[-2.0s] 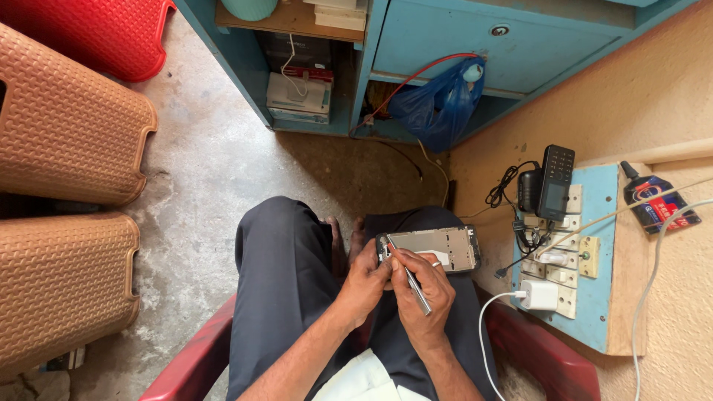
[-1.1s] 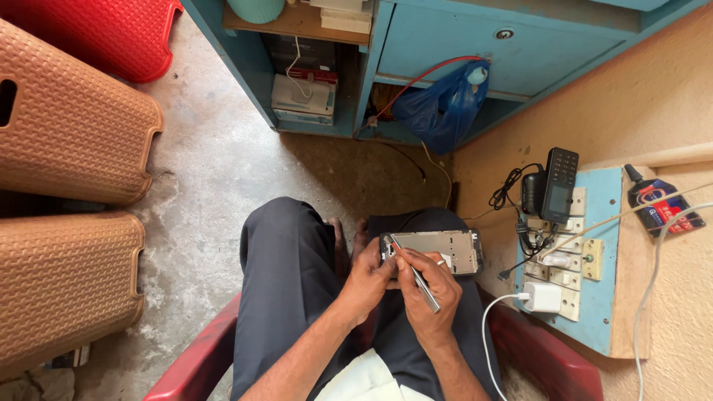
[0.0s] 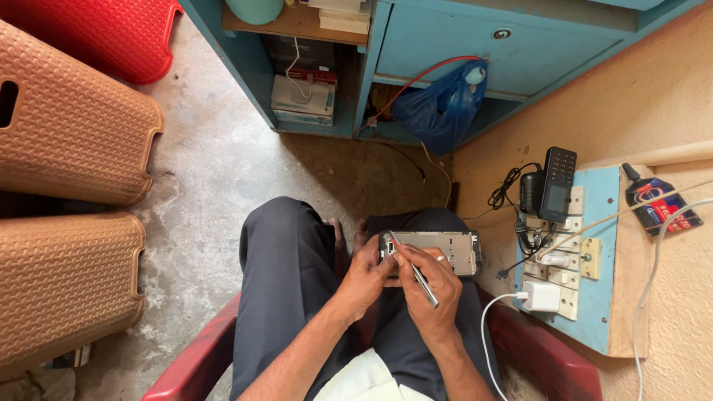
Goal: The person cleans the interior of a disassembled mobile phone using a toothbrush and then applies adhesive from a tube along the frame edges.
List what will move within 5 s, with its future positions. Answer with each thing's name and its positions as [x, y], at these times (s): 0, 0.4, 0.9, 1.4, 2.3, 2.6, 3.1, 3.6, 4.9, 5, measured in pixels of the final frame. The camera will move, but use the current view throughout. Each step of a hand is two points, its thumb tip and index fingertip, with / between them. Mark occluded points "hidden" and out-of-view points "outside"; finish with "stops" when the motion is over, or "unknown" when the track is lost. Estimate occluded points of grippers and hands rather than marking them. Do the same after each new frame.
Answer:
disassembled smartphone frame: [431, 254] [428, 255] [424, 254] [426, 254] [422, 262] [419, 257] [416, 256] [419, 268] [444, 290] [444, 289]
slim metal scraping tool: [417, 274] [424, 280] [481, 276] [444, 278] [493, 270] [494, 268] [491, 267] [492, 268] [454, 283] [444, 285]
left hand: [395, 254]/[402, 245] [395, 253]/[400, 244] [396, 253]/[402, 245] [395, 254]/[400, 244] [457, 242]/[451, 233] [461, 229]/[453, 229] [382, 179]/[385, 181] [415, 259]/[406, 254] [429, 281]/[422, 279] [429, 279]/[421, 277]
right hand: [405, 261]/[404, 246] [410, 259]/[413, 247] [466, 255]/[468, 242] [430, 263]/[433, 249] [486, 256]/[487, 246] [488, 256]/[487, 245] [485, 255]/[484, 244] [486, 254]/[486, 244] [441, 267]/[447, 253] [434, 270]/[438, 256]

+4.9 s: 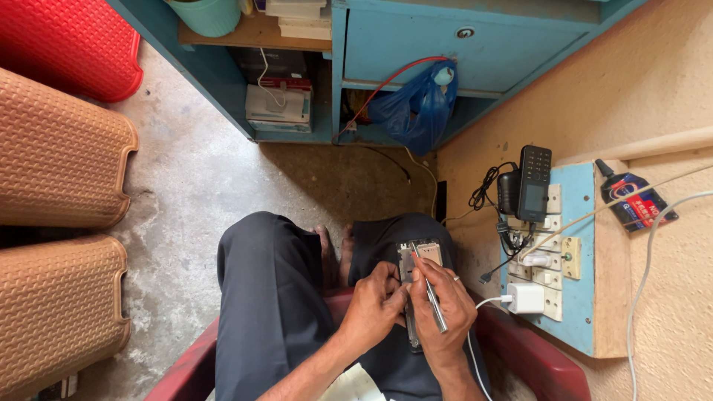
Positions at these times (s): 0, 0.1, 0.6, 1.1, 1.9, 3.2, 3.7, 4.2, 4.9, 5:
disassembled smartphone frame: [422, 295] [423, 294] [422, 294] [419, 291] [421, 293] [419, 293] [404, 300] [389, 298] stops
slim metal scraping tool: [429, 288] [418, 291] [420, 290] [414, 287] [420, 289] [424, 286] [437, 277] [437, 276] [428, 285] [434, 289]
left hand: [407, 286]/[401, 285] [407, 285]/[400, 282] [406, 285]/[402, 281] [404, 281]/[399, 282] [405, 282]/[400, 280] [404, 282]/[402, 275] [398, 281]/[395, 271] [387, 276]/[389, 263] stops

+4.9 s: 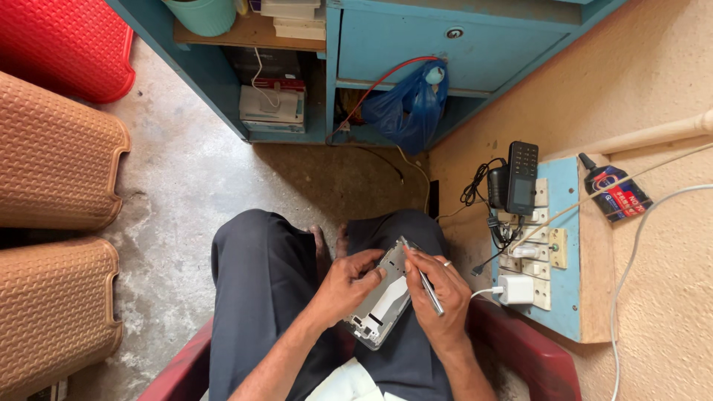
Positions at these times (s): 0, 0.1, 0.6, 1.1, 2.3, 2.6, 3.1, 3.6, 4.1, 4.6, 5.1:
disassembled smartphone frame: [384, 295] [384, 295] [409, 289] [413, 287] [412, 287] [412, 287] [413, 288] [412, 287] [411, 286] [378, 285] [370, 268]
slim metal scraping tool: [423, 278] [429, 282] [446, 281] [441, 278] [422, 281] [419, 283] [418, 284] [409, 285] [419, 280] [424, 283] [398, 288]
left hand: [383, 272]/[384, 256] [383, 272]/[385, 257] [395, 277]/[388, 269] [405, 279]/[395, 274] [399, 278]/[393, 273] [400, 275]/[392, 276] [398, 276]/[393, 274] [398, 275]/[392, 271] [396, 275]/[391, 268] [379, 266]/[387, 250] [347, 279]/[355, 263]
right hand: [411, 265]/[413, 252] [409, 270]/[407, 255] [433, 265]/[438, 252] [424, 264]/[426, 254] [410, 267]/[414, 255] [408, 269]/[411, 257] [408, 268]/[412, 256] [399, 269]/[402, 258] [403, 267]/[402, 253] [404, 268]/[405, 254] [381, 271]/[380, 258]

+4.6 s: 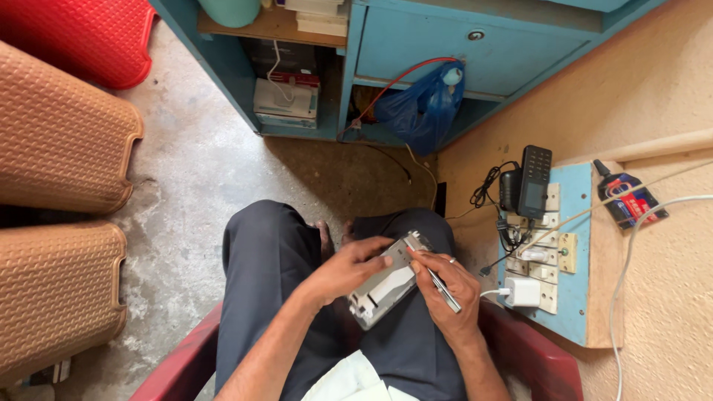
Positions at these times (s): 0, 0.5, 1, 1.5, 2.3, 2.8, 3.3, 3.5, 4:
disassembled smartphone frame: [388, 281] [381, 263] [384, 257] [389, 256] [387, 270] [384, 277] stops
slim metal scraping tool: [436, 280] [406, 283] [367, 294] [353, 296] [366, 288] [371, 282] [386, 295] [422, 305] [406, 307]
left hand: [390, 261]/[398, 247] [358, 272]/[366, 257] [357, 272]/[365, 248] [360, 280]/[369, 251] [354, 278]/[367, 256] [357, 280]/[369, 255] [356, 278]/[367, 255] stops
right hand: [416, 264]/[418, 250] [393, 266]/[393, 253] [357, 275]/[358, 270] [345, 284]/[344, 269] [358, 282]/[354, 267] [364, 277]/[360, 265] [379, 279]/[379, 265] [411, 286]/[414, 270] [397, 285]/[399, 270]

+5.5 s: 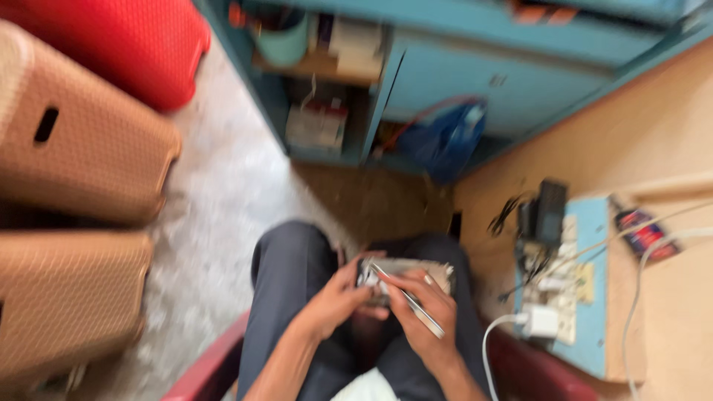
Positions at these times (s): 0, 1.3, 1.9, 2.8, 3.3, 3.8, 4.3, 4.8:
disassembled smartphone frame: [405, 283] [383, 229] [407, 232] [388, 231] [391, 237] [393, 234] [398, 238] [394, 274]
slim metal scraping tool: [410, 301] outside stops
white and blue toothbrush: hidden hidden hidden hidden hidden hidden [457, 216] [429, 229]
left hand: [377, 286]/[385, 256] [369, 260]/[358, 237] [414, 234]/[436, 226] [395, 232]/[403, 226] [392, 235]/[399, 231] [387, 217]/[411, 216] [368, 204]/[395, 177] [363, 229]/[408, 215]
right hand: [399, 288]/[393, 274] [474, 127]/[480, 97] [462, 128]/[456, 113] outside outside unknown

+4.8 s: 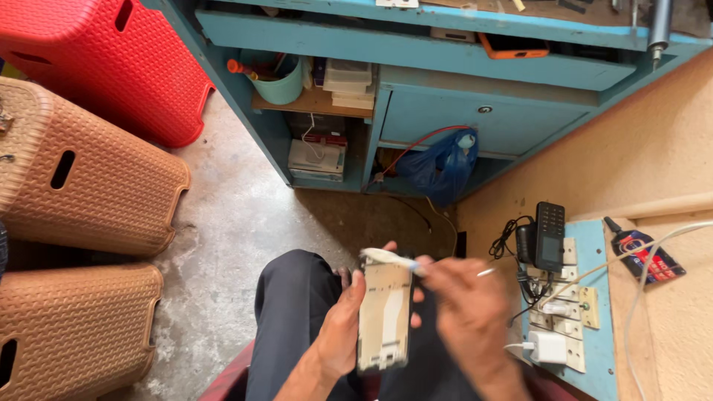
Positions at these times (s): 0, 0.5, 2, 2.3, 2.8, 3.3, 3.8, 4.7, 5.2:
disassembled smartphone frame: [384, 312] [371, 331] [367, 334] [365, 334] [357, 332] [362, 334] [364, 333] [360, 324] [353, 289]
white and blue toothbrush: [414, 266] [424, 269] [435, 275] [429, 275] [441, 270] [394, 265] [392, 271] [403, 258] [429, 250]
left hand: [351, 270]/[396, 252] [346, 285]/[385, 264] [341, 287]/[372, 262] [341, 288]/[374, 264] [334, 288]/[366, 261] [336, 290]/[372, 273] [344, 287]/[379, 271] [334, 278]/[377, 273] [325, 258]/[357, 242]
right hand: [436, 283]/[425, 263] [442, 280]/[421, 261] [451, 282]/[439, 265] [436, 279]/[418, 261] [454, 277]/[436, 259] [433, 275]/[411, 256] [436, 279]/[413, 262] [430, 268]/[413, 251] [437, 267]/[434, 244]

